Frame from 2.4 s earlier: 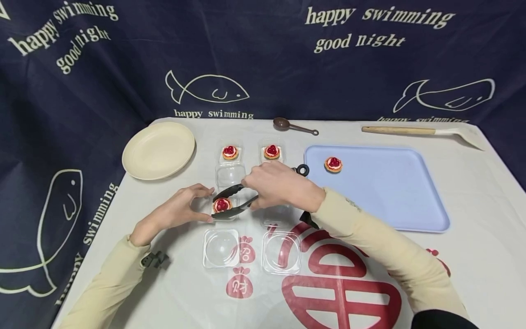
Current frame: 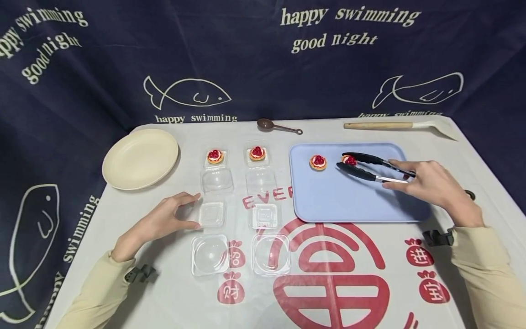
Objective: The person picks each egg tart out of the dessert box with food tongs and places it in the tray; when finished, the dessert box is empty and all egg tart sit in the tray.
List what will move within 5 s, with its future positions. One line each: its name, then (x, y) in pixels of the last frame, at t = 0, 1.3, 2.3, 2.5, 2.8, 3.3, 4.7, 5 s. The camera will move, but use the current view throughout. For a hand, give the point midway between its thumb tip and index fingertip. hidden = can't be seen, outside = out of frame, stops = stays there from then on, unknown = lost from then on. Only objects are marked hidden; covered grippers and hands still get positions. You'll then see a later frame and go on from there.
black-tipped metal food tongs: (386, 171) (391, 176) (352, 168) (331, 157) (302, 147) (288, 143) (323, 154) (345, 170)
egg tart with red berries: (257, 154) (257, 154) (257, 154) (257, 154) (257, 154) (257, 154) (285, 154) (308, 170)
left hand: (204, 212) (219, 168) (253, 153) stops
right hand: (393, 174) (401, 177) (359, 170) (338, 159) (310, 149) (293, 144) (327, 156) (353, 174)

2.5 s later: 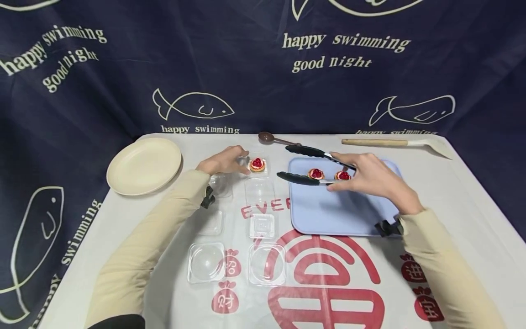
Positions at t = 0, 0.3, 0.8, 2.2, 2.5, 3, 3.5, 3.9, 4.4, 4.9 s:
black-tipped metal food tongs: (327, 169) (300, 159) (287, 154) (320, 166) (341, 182) (356, 198) stops
egg tart with red berries: (257, 164) (257, 164) (257, 164) (284, 165) (305, 180) (318, 196) stops
left hand: (253, 165) (253, 165) (253, 165) (253, 164) (253, 164) (253, 164) (253, 164) (253, 165) (247, 150) (214, 156)
right hand: (334, 171) (308, 160) (292, 156) (324, 168) (348, 185) (362, 201) (361, 201) (365, 198) (365, 199) (361, 199)

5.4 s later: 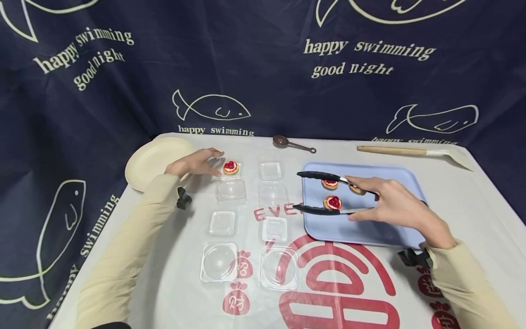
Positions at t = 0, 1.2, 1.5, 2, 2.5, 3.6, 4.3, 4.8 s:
black-tipped metal food tongs: (347, 196) (263, 156) (261, 155) (254, 155) (261, 158) (390, 194) (407, 214) (430, 213)
egg tart with red berries: (231, 167) (231, 167) (231, 167) (231, 167) (232, 164) (347, 188) (362, 203) (362, 206)
right hand: (352, 198) (265, 157) (263, 157) (258, 158) (263, 161) (398, 198) (413, 218) (443, 215)

